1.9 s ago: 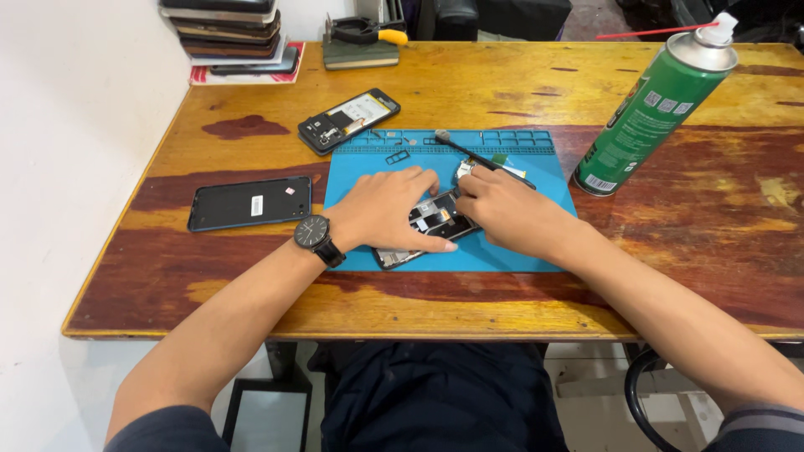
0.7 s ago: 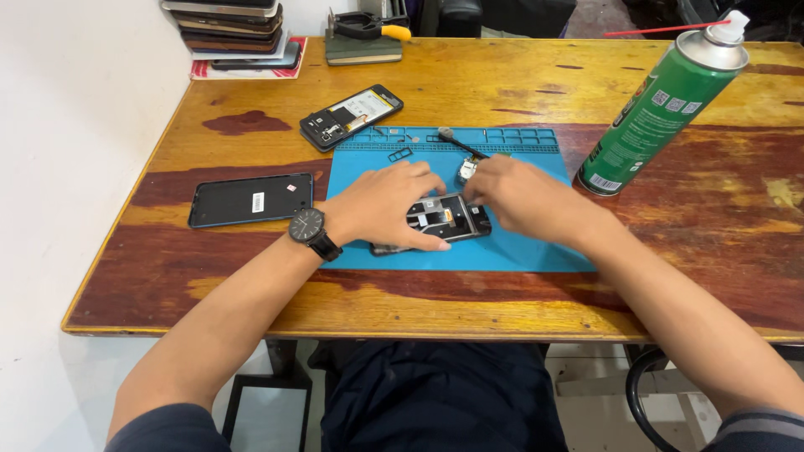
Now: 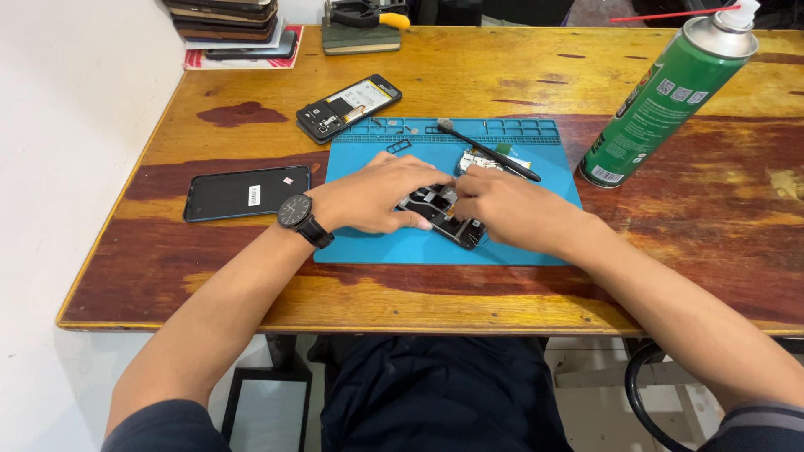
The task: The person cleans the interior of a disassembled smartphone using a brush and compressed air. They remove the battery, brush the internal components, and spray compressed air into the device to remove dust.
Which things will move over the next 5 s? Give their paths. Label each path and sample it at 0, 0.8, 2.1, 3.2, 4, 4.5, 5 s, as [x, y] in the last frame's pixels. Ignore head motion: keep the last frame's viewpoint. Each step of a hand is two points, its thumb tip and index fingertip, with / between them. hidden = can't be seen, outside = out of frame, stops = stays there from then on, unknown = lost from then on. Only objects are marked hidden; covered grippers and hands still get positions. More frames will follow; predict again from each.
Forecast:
left hand: [424, 230]/[449, 184] [426, 231]/[451, 185] [443, 235]/[447, 183] [442, 236]/[437, 226] [440, 234]/[444, 182] stops
right hand: [489, 222]/[456, 217] [477, 228]/[457, 224] [486, 195]/[473, 192] [478, 210]/[468, 210] [487, 216]/[462, 212] [486, 220]/[461, 215] [487, 225]/[465, 215]

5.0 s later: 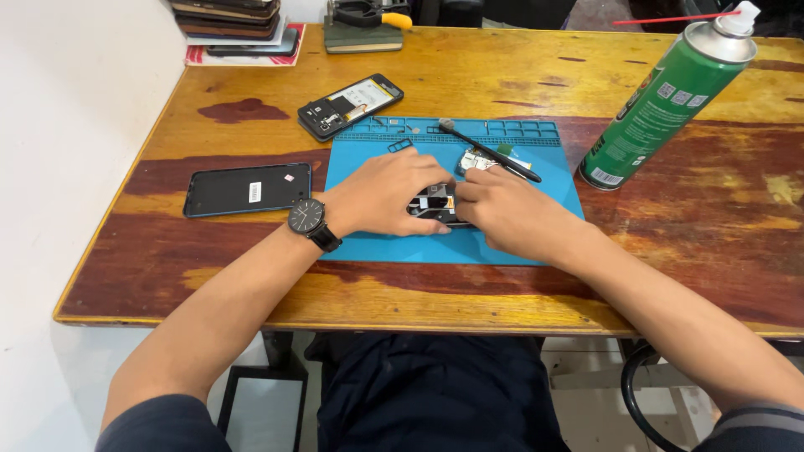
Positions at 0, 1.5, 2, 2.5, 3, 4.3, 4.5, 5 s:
left hand: [442, 235]/[446, 187] [440, 235]/[441, 188] [441, 234]/[438, 188] [441, 234]/[448, 185] [420, 235]/[426, 170] [432, 233]/[423, 182] stops
right hand: [489, 226]/[468, 217] [477, 222]/[465, 214] [475, 220]/[462, 215] [484, 207]/[470, 203] [495, 206]/[480, 206] [487, 221]/[473, 217] stops

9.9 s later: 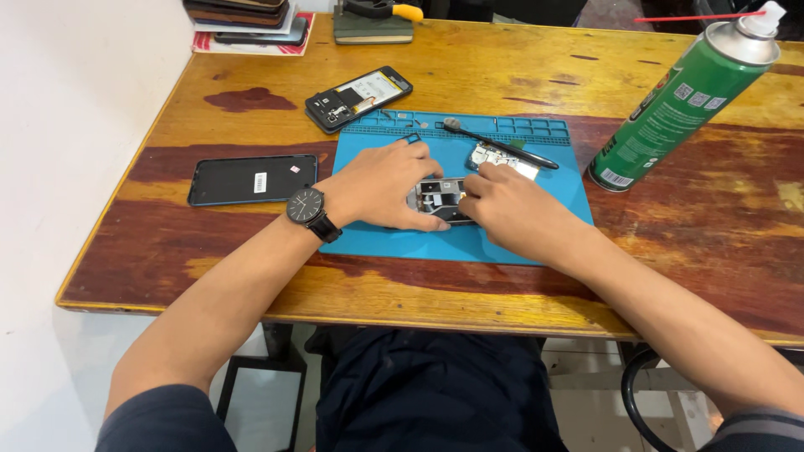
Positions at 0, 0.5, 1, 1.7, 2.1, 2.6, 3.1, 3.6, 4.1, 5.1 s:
open smartphone chassis: [443, 201] [440, 201] [445, 211] [463, 206] [460, 207] [453, 202] [448, 213] stops
left hand: [441, 232]/[434, 178] [437, 232]/[430, 178] [413, 225]/[450, 184] [464, 267]/[452, 140] [466, 262]/[445, 135] [462, 265]/[455, 145] [429, 272]/[463, 153] [434, 274]/[458, 148] [434, 274]/[455, 152] [438, 276]/[456, 157]
right hand: [490, 214]/[475, 211] [496, 214]/[479, 208] [492, 203]/[476, 198] [508, 183]/[494, 177] [480, 212]/[474, 209] [463, 220]/[454, 214] [461, 233]/[444, 223] [460, 235]/[449, 227] [463, 239]/[446, 230] [471, 236]/[442, 218]

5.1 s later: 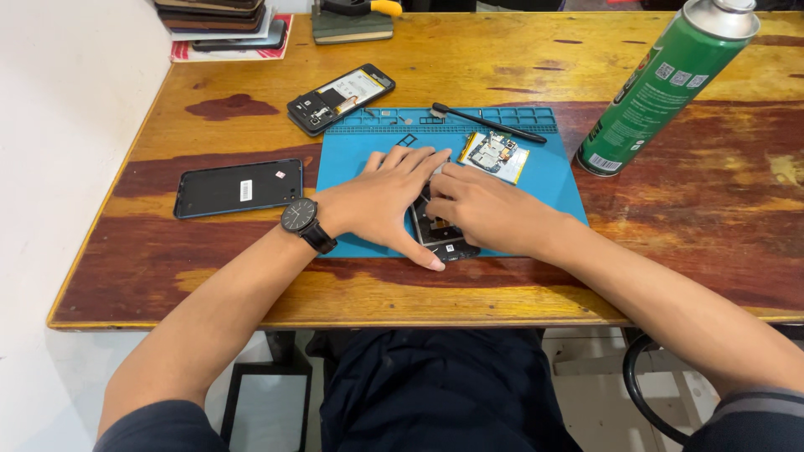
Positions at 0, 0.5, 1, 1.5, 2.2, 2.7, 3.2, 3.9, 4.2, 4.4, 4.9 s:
open smartphone chassis: [437, 207] [436, 208] [437, 205] [436, 207] [435, 207] [436, 205] [437, 206] [433, 208] [435, 206] [436, 205] [421, 180]
left hand: [431, 273]/[444, 151] [430, 273]/[445, 152] [431, 273]/[445, 154] [429, 273]/[443, 162] [431, 272]/[438, 146] [431, 271]/[440, 146] [431, 272]/[441, 148] [429, 274]/[439, 154] [430, 272]/[441, 148] [430, 270]/[439, 144] [449, 235]/[399, 123]
right hand: [464, 230]/[433, 214] [452, 231]/[430, 217] [455, 232]/[431, 223] [449, 225]/[428, 215] [452, 223]/[428, 209] [448, 225]/[427, 214] [448, 227]/[428, 214] [445, 227]/[428, 217] [445, 227]/[427, 216] [446, 226]/[426, 217] [480, 158]/[472, 144]

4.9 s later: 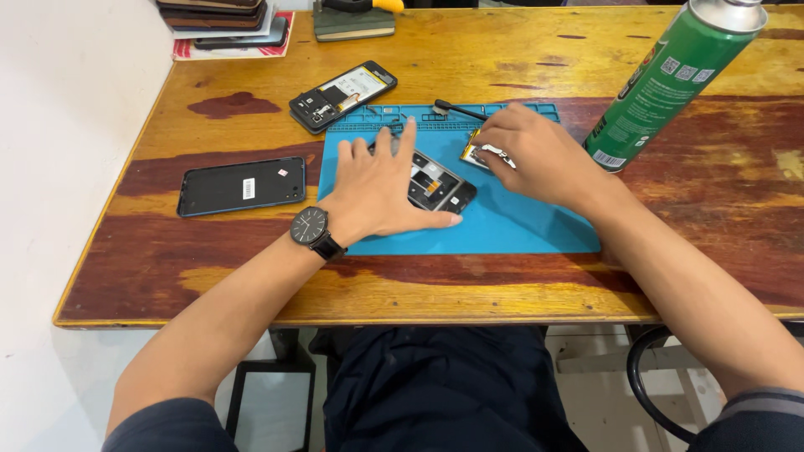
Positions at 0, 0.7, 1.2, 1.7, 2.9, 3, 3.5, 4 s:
open smartphone chassis: [425, 180] [430, 197] [431, 196] [433, 198] [432, 198] [433, 198] [438, 200] [442, 196]
green spray can with red straw: [671, 83] [669, 88] [597, 120] [568, 136] [683, 87] [682, 86] [689, 96] [689, 96]
black cleaning brush: [480, 117] [480, 117] [480, 117] [480, 117] [480, 117] [480, 117] [480, 117] [505, 129]
left hand: [452, 234]/[402, 122] [414, 234]/[395, 162] [415, 230]/[394, 165] [416, 229]/[395, 164] [417, 231]/[397, 170] [418, 231]/[398, 170] [413, 212]/[434, 151] [462, 256]/[434, 128]
right hand: [483, 157]/[475, 143] outside/[701, 25] [590, 72]/[585, 83] [526, 126]/[535, 117] outside/[710, 21] outside/[717, 15] [552, 107]/[555, 100] [518, 130]/[525, 126]

